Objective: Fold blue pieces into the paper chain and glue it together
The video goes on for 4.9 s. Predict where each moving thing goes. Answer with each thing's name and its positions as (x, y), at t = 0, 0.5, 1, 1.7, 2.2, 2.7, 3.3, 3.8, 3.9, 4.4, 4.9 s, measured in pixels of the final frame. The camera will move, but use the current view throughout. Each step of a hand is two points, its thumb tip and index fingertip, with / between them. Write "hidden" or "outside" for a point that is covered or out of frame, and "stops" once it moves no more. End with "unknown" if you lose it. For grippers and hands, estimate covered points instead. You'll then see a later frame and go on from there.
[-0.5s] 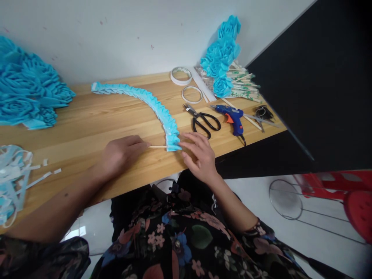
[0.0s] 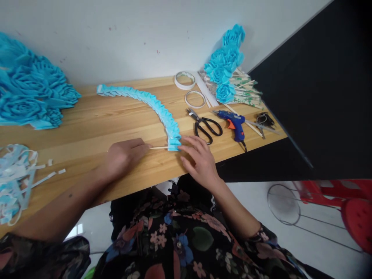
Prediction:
right hand: (183, 157)/(177, 148) (177, 148)/(174, 146) (178, 146)/(174, 144) (187, 142)/(181, 139) (181, 148)/(176, 144) (174, 151)/(172, 147) (174, 150)/(172, 146) (182, 146)/(177, 144) (181, 147)/(176, 146) (175, 149)/(172, 145) (175, 148)/(171, 143)

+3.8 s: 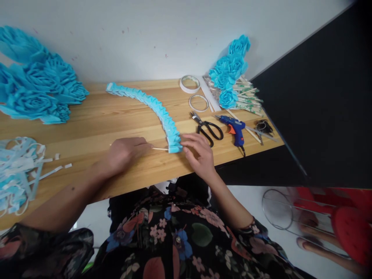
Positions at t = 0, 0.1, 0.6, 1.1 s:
right hand: (185, 148)/(180, 146) (184, 148)/(179, 148) (178, 150)/(175, 146) (178, 150)/(174, 144)

